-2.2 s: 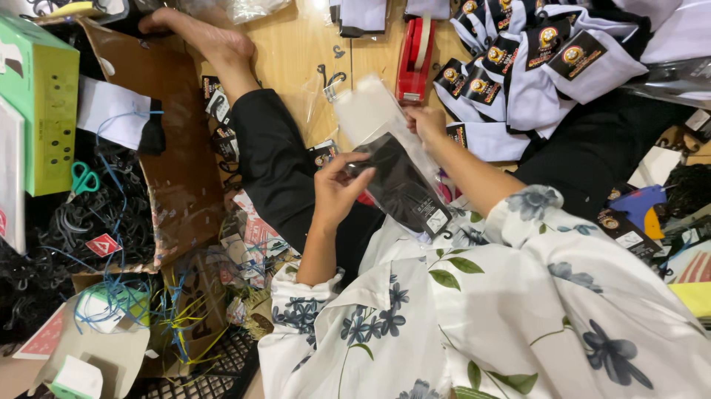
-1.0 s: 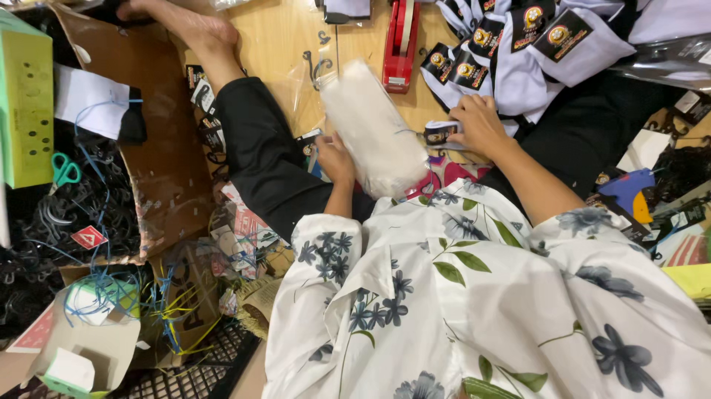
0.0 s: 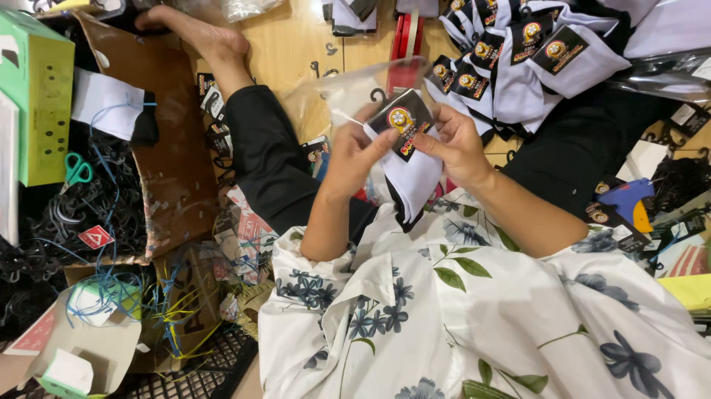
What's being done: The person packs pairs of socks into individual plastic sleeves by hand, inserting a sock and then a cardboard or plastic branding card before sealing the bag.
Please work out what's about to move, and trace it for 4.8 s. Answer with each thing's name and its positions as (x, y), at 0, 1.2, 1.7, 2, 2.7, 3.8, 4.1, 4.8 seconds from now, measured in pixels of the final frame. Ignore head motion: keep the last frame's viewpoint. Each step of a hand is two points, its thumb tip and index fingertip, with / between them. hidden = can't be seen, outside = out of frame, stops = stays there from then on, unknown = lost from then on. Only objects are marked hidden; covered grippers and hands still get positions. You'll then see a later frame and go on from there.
white and black sock pair with label: (407, 155) (398, 149) (398, 147) (383, 178) (402, 138) (384, 172) (385, 174) (383, 94)
clear plastic sleeve: (344, 98) (408, 153) (401, 141) (384, 169) (402, 143) (387, 176) (387, 178) (386, 92)
left hand: (407, 127)/(392, 146) (423, 190)/(373, 109) (363, 149)/(422, 151) (366, 133)/(361, 120) (405, 178)/(395, 174) (335, 154)/(344, 157) (342, 158)/(351, 155) (345, 130)/(374, 129)
right hand: (411, 135)/(419, 121) (399, 159)/(407, 163) (404, 174)/(404, 171) (397, 221)/(388, 217) (433, 92)/(434, 63) (405, 87)/(405, 78) (399, 111)/(402, 114) (429, 104)/(451, 99)

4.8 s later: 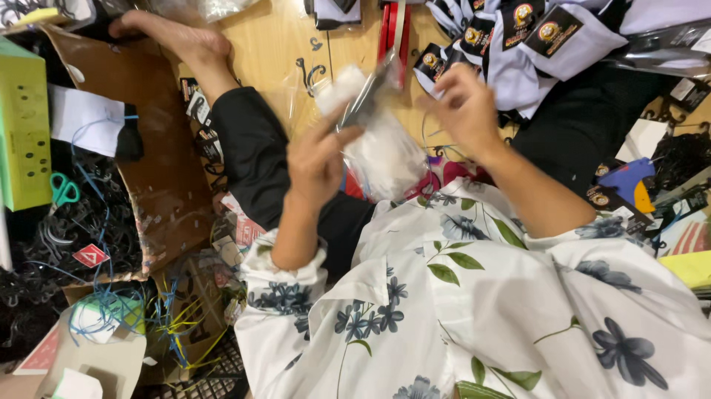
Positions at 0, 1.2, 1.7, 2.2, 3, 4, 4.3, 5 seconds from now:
white and black sock pair with label: (367, 98) (306, 17) stops
clear plastic sleeve: (370, 94) (310, 21) stops
white and black sock pair with label: (569, 41) (461, 112) (421, 129) (411, 142) (399, 166) (372, 133) (390, 120) (366, 138)
clear plastic sleeve: hidden (338, 104) (306, 104) (293, 95) (345, 69) (410, 158) (403, 139) (360, 141)
left hand: (330, 138)/(360, 134) (323, 97)/(325, 100) (294, 101)/(295, 86) (282, 98)/(271, 79) (400, 151)/(410, 131) (399, 166)/(395, 136) (402, 181)/(357, 112) (308, 100)/(347, 88)
right hand: (416, 101)/(439, 94) (465, 106)/(478, 95) (423, 128)/(438, 122) (414, 143)/(424, 133) (396, 141)/(397, 91) (401, 161)/(409, 171) (407, 127)/(426, 143) (384, 158)/(407, 169)

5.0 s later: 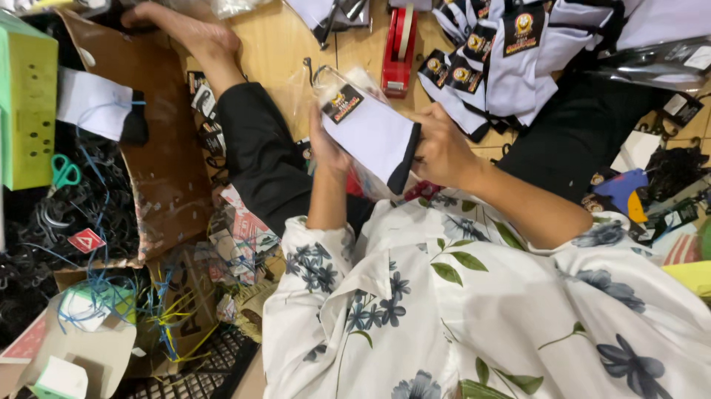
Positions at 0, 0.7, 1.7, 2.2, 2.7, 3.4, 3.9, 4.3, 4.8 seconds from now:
white and black sock pair with label: (372, 133) (393, 168) (403, 202) (413, 195) (395, 147) (366, 127) (371, 114) (385, 107) outside
clear plastic sleeve: (367, 135) (380, 163) (402, 194) (412, 188) (396, 157) (369, 133) (374, 120) (388, 117) outside
left hand: (317, 94)/(355, 85) (353, 125)/(359, 122) (385, 140)/(372, 107) (422, 167)/(401, 113) (360, 135)/(368, 137) (344, 145)/(349, 139) (341, 147)/(347, 140) (373, 151)/(381, 143) (378, 141)/(351, 136)
right hand: (390, 151)/(412, 163) (412, 175)/(427, 184) (397, 152)/(389, 94) (414, 120)/(418, 113) (406, 147)/(391, 147) (401, 76)/(399, 68) (390, 107)/(395, 118) (393, 127)/(398, 76) (415, 50)/outside

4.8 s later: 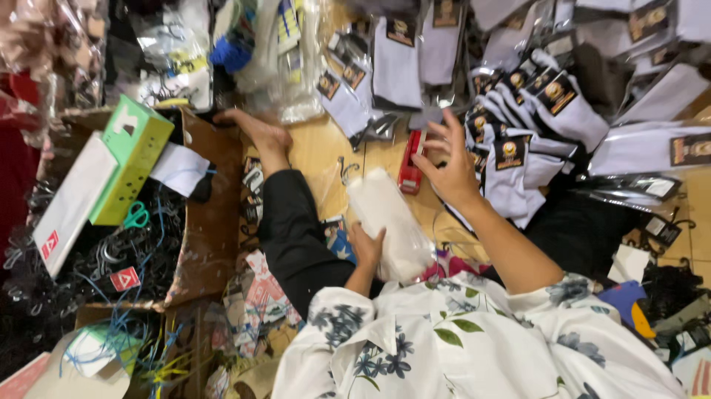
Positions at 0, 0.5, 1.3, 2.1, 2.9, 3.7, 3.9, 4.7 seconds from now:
white and black sock pair with label: (510, 175) (491, 179) (414, 210) (431, 260) (422, 227) (392, 233) (407, 271) (355, 210)
clear plastic sleeve: hidden hidden (370, 174) (413, 214) (428, 233) (390, 238) (407, 274) (359, 213)
left hand: (384, 229)/(362, 223) (355, 218)/(349, 227) (383, 179)/(384, 172) (418, 252)/(424, 217) (425, 261)/(399, 189) (379, 218)/(386, 222) (366, 213)/(383, 199) (310, 205)/(315, 202)
right hand: (415, 156)/(447, 111) (489, 163)/(509, 159) (413, 212)/(428, 193) (418, 219)/(421, 224) (427, 231)/(439, 238) (401, 268)/(399, 271) (411, 256)/(411, 254) (406, 183)/(408, 178)

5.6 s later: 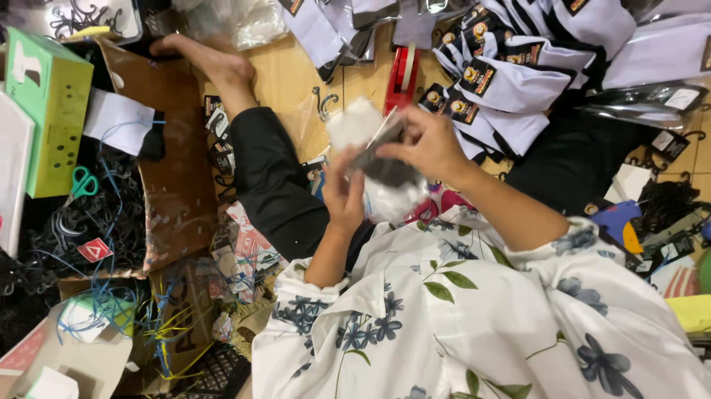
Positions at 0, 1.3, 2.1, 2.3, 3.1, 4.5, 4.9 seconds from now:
white and black sock pair with label: (511, 85) (430, 162) (439, 165) (429, 215) (430, 132) (429, 178) (402, 180)
clear plastic sleeve: hidden (354, 122) (408, 93) (431, 183) (432, 145) (429, 183) (402, 193)
left hand: (359, 170)/(352, 150) (344, 113)/(344, 118) (403, 186)/(375, 145) (421, 204)/(432, 171) (427, 193)/(368, 129) (430, 217)/(424, 175) (399, 184)/(400, 182)
right hand: (379, 152)/(389, 125) (427, 163)/(436, 149) (440, 154)/(441, 142) (418, 170)/(418, 178) (422, 141)/(437, 152) (444, 116)/(453, 100) (419, 202)/(401, 193)

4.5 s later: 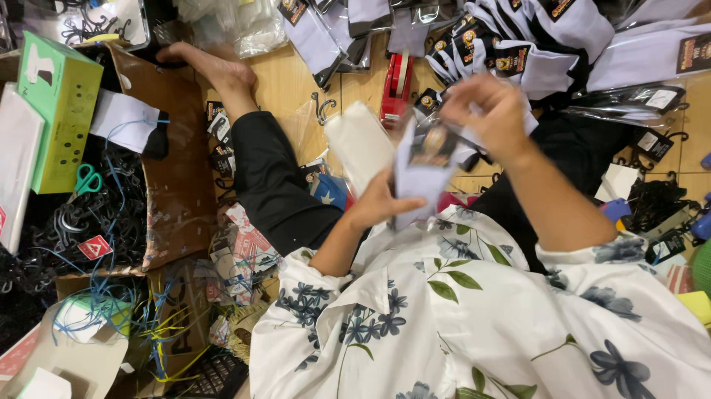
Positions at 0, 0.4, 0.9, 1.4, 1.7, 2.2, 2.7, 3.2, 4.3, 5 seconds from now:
white and black sock pair with label: (424, 168) (398, 172) (389, 187) (365, 185) (374, 181) (385, 169) hidden hidden hidden hidden
clear plastic sleeve: (424, 173) (398, 184) (391, 191) (367, 188) (376, 184) (385, 173) hidden hidden hidden hidden
white and black sock pair with label: (503, 109) (503, 109) (503, 109) (503, 109) (503, 109) (503, 109) (503, 109) (485, 111) (421, 172) (431, 199)
clear plastic sleeve: hidden hidden hidden hidden hidden hidden hidden (366, 167) (392, 98) (422, 164)
left hand: (426, 207)/(419, 168) (395, 178)/(396, 176) (359, 152)/(372, 137) (330, 166)/(337, 160) (343, 161)/(351, 157) (366, 163)/(369, 147) (365, 170)/(342, 156) (366, 160)/(363, 165) (420, 137)/(408, 104) (408, 193)/(426, 154)
right hand: (437, 107)/(445, 92) (415, 191)/(397, 181) (397, 143)/(395, 132) (398, 111)/(400, 110) (385, 142)/(387, 145) (378, 156)/(384, 143) (452, 87)/(463, 71) (477, 109)/(496, 100) (422, 151)/(433, 126) (423, 166)/(419, 170)

